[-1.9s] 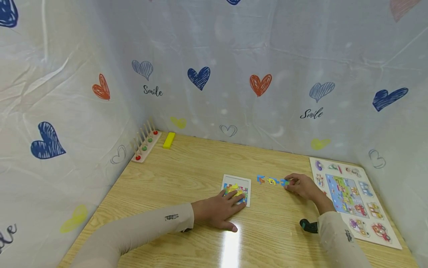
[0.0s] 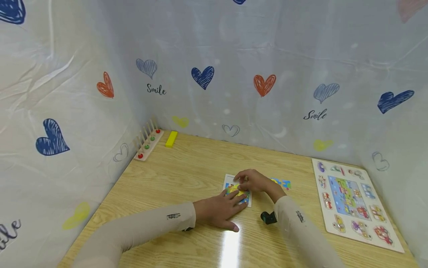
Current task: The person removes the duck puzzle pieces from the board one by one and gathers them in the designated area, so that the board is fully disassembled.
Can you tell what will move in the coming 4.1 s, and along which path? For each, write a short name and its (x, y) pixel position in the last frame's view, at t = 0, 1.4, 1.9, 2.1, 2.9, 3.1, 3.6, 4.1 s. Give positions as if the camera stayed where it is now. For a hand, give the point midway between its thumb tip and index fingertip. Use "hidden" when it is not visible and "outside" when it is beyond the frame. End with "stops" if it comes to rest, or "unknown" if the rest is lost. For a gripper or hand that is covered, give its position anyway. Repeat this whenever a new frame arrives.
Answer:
blue and orange puzzle piece: (229, 188) (229, 188) (229, 188) (230, 188) (230, 187) (231, 187) (235, 182) (248, 181)
right hand: (235, 185) (232, 188) (233, 188) (232, 188) (229, 188) (229, 187) (233, 181) (246, 180)

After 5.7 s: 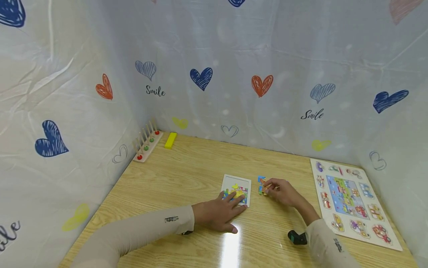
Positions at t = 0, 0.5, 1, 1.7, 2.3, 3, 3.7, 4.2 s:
right hand: (263, 189) (261, 191) (261, 194) (261, 194) (261, 194) (258, 189) (245, 186) (239, 185)

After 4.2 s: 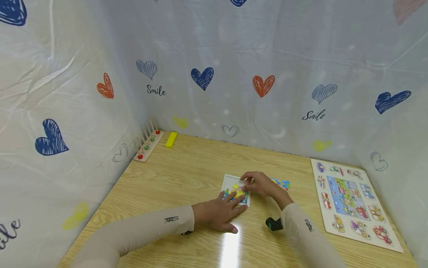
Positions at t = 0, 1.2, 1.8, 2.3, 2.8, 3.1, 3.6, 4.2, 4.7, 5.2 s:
yellow puzzle piece: (236, 188) (236, 188) (236, 188) (236, 188) (236, 188) (236, 187) (236, 187) (237, 186) (243, 182) (254, 185)
right hand: (240, 185) (237, 187) (237, 187) (237, 188) (237, 187) (236, 187) (235, 186) (236, 184) (242, 180) (251, 181)

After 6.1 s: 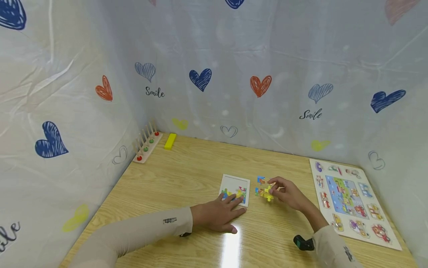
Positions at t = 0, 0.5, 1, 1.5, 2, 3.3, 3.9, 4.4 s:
right hand: (268, 189) (273, 193) (274, 193) (273, 198) (273, 197) (272, 197) (271, 194) (255, 190)

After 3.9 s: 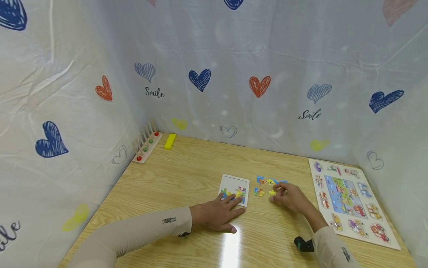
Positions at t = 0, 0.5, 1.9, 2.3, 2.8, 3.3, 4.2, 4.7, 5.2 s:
pink and yellow puzzle piece: (241, 191) (241, 191) (241, 191) (242, 190) (242, 190) (242, 189) (242, 188) (245, 186) (253, 186)
right hand: (270, 194) (255, 189) (243, 194) (243, 193) (242, 191) (240, 191) (241, 188) (244, 187) (250, 186)

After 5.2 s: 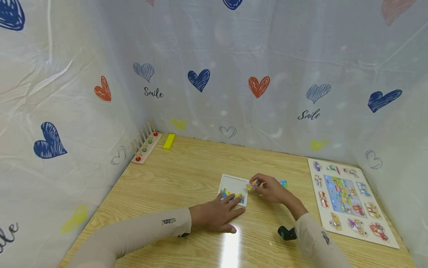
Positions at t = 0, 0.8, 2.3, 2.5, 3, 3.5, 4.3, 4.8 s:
pink and yellow puzzle piece: (253, 186) (272, 191) (285, 197) (286, 198) (286, 198) (285, 198) (283, 197) hidden
right hand: (250, 186) (267, 190) (285, 197) (285, 197) (284, 199) (283, 198) (281, 193) (273, 193)

